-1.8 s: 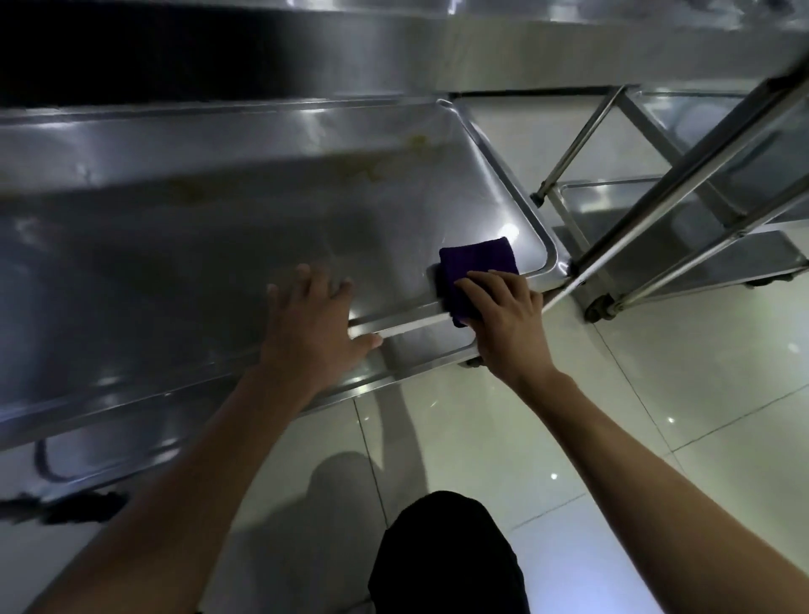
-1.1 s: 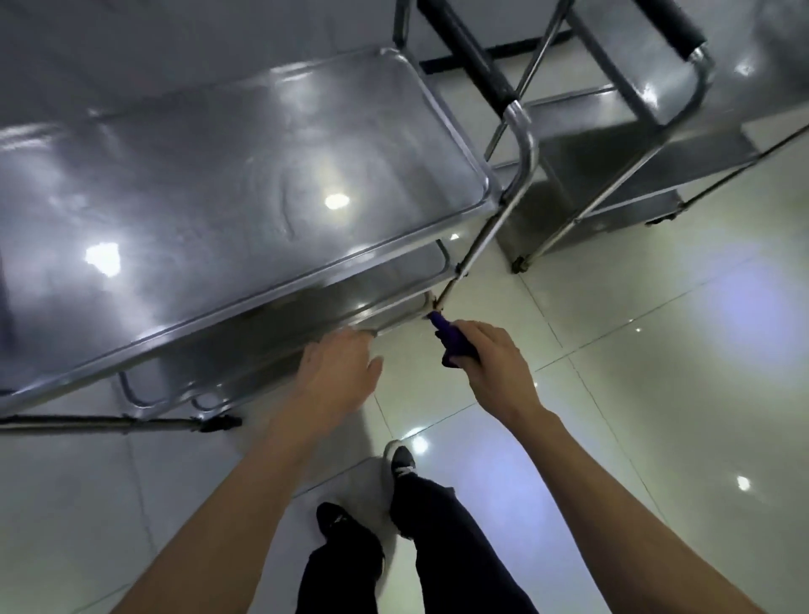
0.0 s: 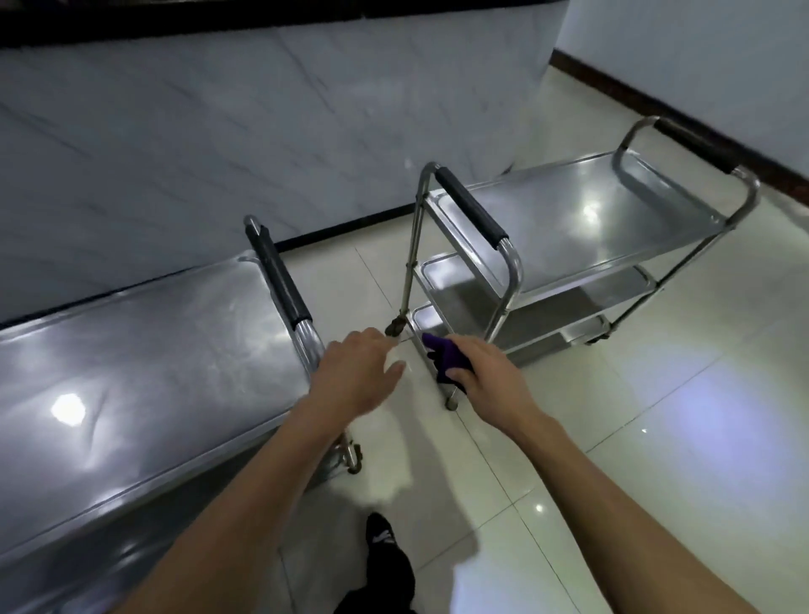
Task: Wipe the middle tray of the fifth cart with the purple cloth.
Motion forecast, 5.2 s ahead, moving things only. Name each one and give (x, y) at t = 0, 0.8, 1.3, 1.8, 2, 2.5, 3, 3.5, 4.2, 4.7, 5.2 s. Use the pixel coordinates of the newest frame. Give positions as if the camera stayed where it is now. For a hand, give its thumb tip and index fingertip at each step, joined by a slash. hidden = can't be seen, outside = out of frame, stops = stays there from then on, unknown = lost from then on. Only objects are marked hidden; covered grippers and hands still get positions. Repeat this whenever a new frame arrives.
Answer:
purple cloth: (445, 358) (393, 211) (325, 173) (255, 153) (234, 153) (188, 129) (102, 161) (37, 219) (126, 219) (174, 242) (184, 315)
left hand: (404, 359)/(396, 338) (361, 211)/(348, 205) (304, 163)/(289, 158) (224, 149)/(211, 149) (209, 160)/(195, 163) (163, 143)/(149, 152) (94, 183)/(87, 198) (77, 233)/(80, 253) (171, 204)/(182, 219) (205, 229)/(215, 243) (222, 293)/(226, 306)
right hand: (451, 371)/(444, 345) (398, 220)/(389, 210) (328, 179)/(318, 169) (261, 159)/(246, 151) (240, 157)/(228, 152) (196, 132)/(178, 129) (116, 161)/(98, 162) (48, 214)/(38, 222) (125, 215)/(132, 220) (173, 238)/(179, 248) (183, 312)/(186, 321)

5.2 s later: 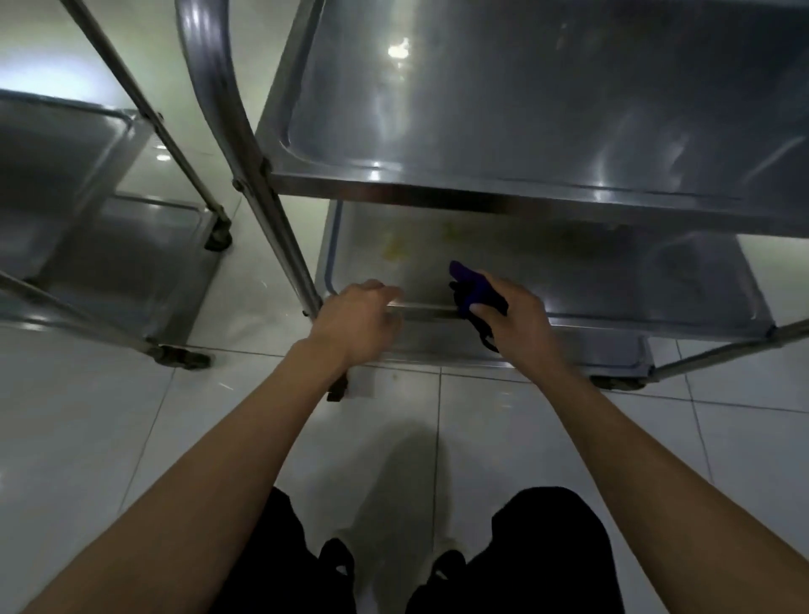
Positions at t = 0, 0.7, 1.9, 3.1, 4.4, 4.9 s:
purple cloth: (475, 296) (465, 297) (404, 284) (492, 284) (490, 300) (352, 259)
left hand: (396, 315)/(401, 295) (382, 315)/(378, 307) (350, 330)/(347, 310) (464, 321)/(449, 312) (376, 321)/(362, 318) (358, 333)/(350, 316)
right hand: (476, 306)/(474, 271) (452, 298)/(455, 271) (392, 289)/(387, 264) (482, 288)/(479, 264) (474, 302)/(474, 276) (335, 268)/(329, 243)

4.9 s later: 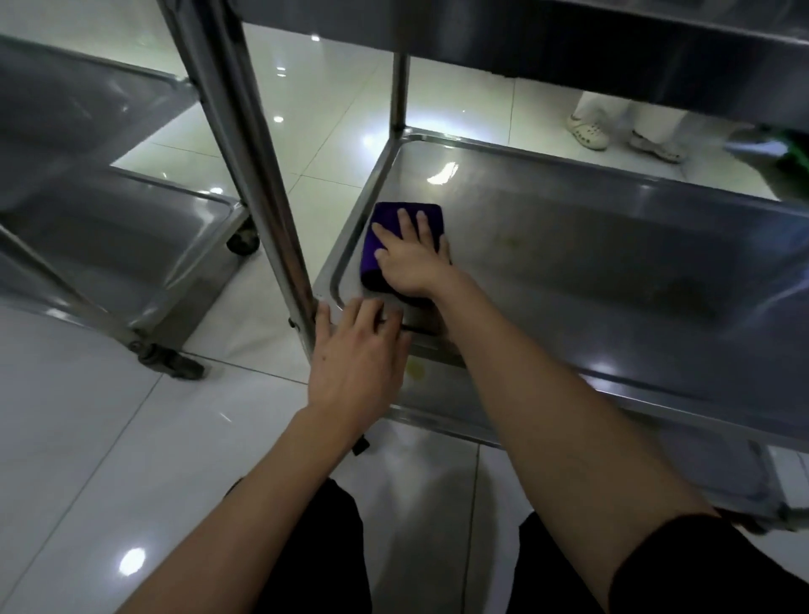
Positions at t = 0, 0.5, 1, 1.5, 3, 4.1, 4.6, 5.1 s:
purple cloth: (402, 246) (461, 249) (686, 296) (632, 292) (671, 307) (679, 387) (621, 365) (558, 358)
left hand: (403, 334)/(392, 314) (407, 327)/(395, 313) (540, 329)/(521, 325) (541, 326)/(532, 320) (607, 379)/(587, 365) (547, 359)/(541, 367) (502, 328)/(494, 341) (455, 340)/(438, 341)
right hand: (379, 251)/(376, 222) (445, 252)/(440, 225) (669, 295)/(668, 271) (612, 290)/(606, 265) (654, 313)/(648, 280) (667, 399)/(657, 358) (606, 376)/(597, 339) (542, 370)/(534, 333)

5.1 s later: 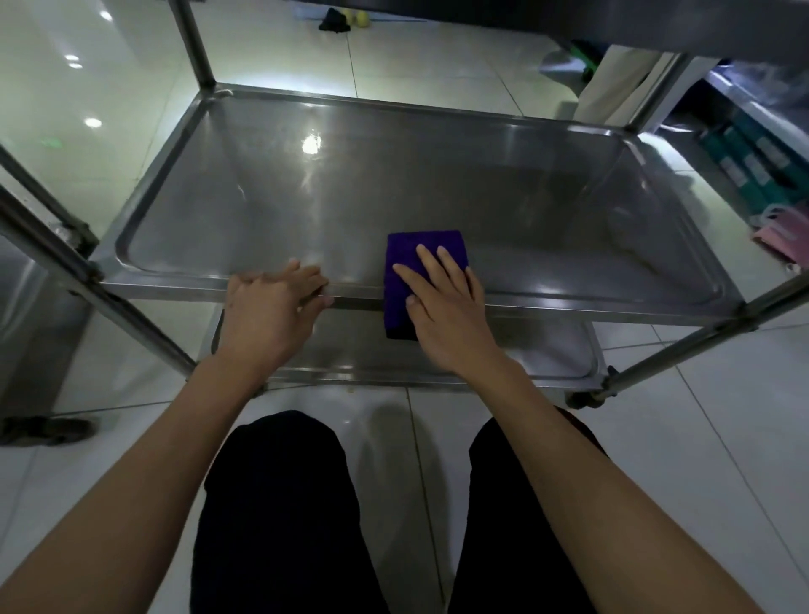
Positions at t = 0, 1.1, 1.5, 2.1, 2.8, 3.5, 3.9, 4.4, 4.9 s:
purple cloth: (425, 280) (696, 276) (624, 265) (409, 230) (641, 248) (633, 234) (441, 203) (466, 198) (657, 204)
left hand: (329, 292)/(315, 298) (532, 289)/(505, 303) (517, 290)/(508, 286) (381, 280)/(376, 282) (535, 281)/(514, 282) (505, 250)/(499, 244) (435, 260)/(434, 257) (427, 258)/(424, 261) (559, 270)/(517, 274)
right hand: (413, 294)/(400, 265) (684, 282)/(686, 251) (615, 271)/(607, 238) (403, 240)/(385, 210) (637, 254)/(629, 225) (622, 238)/(615, 211) (434, 211)/(415, 185) (462, 206)/(447, 178) (652, 207)/(650, 183)

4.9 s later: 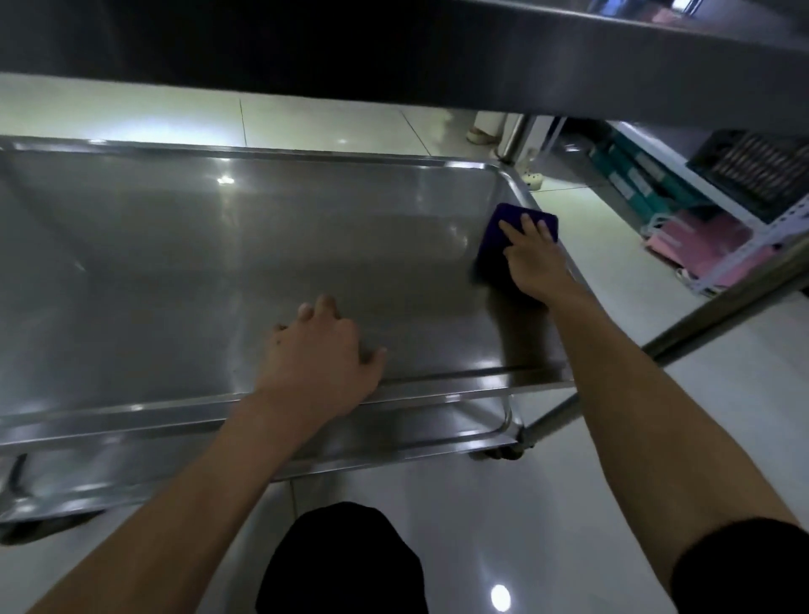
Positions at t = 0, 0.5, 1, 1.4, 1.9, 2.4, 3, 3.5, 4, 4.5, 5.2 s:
purple cloth: (516, 243) (553, 301) (505, 358) (378, 359) (228, 357) (248, 320) (271, 348) (250, 314) (218, 328) (104, 475) (209, 428)
left hand: (385, 348)/(344, 354) (407, 409)/(360, 350) (405, 405)/(359, 334) (238, 422)/(231, 364) (107, 411)/(108, 401) (144, 356)/(148, 353) (177, 399)/(165, 403) (153, 346)/(156, 343) (124, 410)/(133, 370) (11, 517)/(32, 476) (77, 531)/(92, 496)
right hand: (510, 247)/(507, 220) (546, 311)/(538, 275) (492, 371)/(483, 329) (362, 379)/(353, 332) (206, 387)/(212, 338) (203, 348)/(230, 303) (228, 406)/(251, 345) (204, 360)/(230, 305) (202, 380)/(199, 331) (86, 526)/(87, 467) (194, 436)/(198, 409)

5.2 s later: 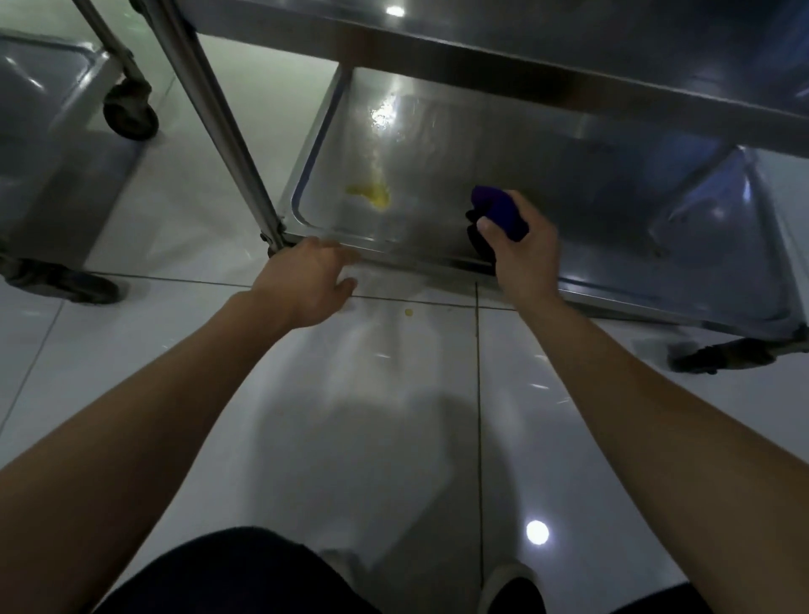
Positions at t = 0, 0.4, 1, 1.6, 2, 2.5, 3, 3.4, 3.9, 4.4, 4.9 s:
purple cloth: (497, 219) (475, 239) (432, 221) (351, 192) (333, 191) (493, 226) (598, 254) (541, 234) (385, 182) (374, 174) (583, 211)
left hand: (353, 276)/(361, 254) (354, 274)/(358, 242) (340, 272)/(329, 226) (322, 284)/(315, 227) (327, 287)/(317, 227) (437, 268)/(438, 250) (477, 304)/(470, 271) (402, 250)/(399, 240) (364, 251)/(350, 240) (364, 254)/(354, 238) (472, 281)/(469, 264)
right hand: (482, 221)/(488, 195) (464, 239)/(469, 216) (417, 226)/(428, 192) (333, 200)/(340, 167) (319, 198)/(320, 167) (485, 229)/(489, 202) (591, 260)/(596, 232) (532, 236)/(532, 209) (370, 186)/(364, 162) (362, 178)/(355, 153) (573, 213)/(576, 189)

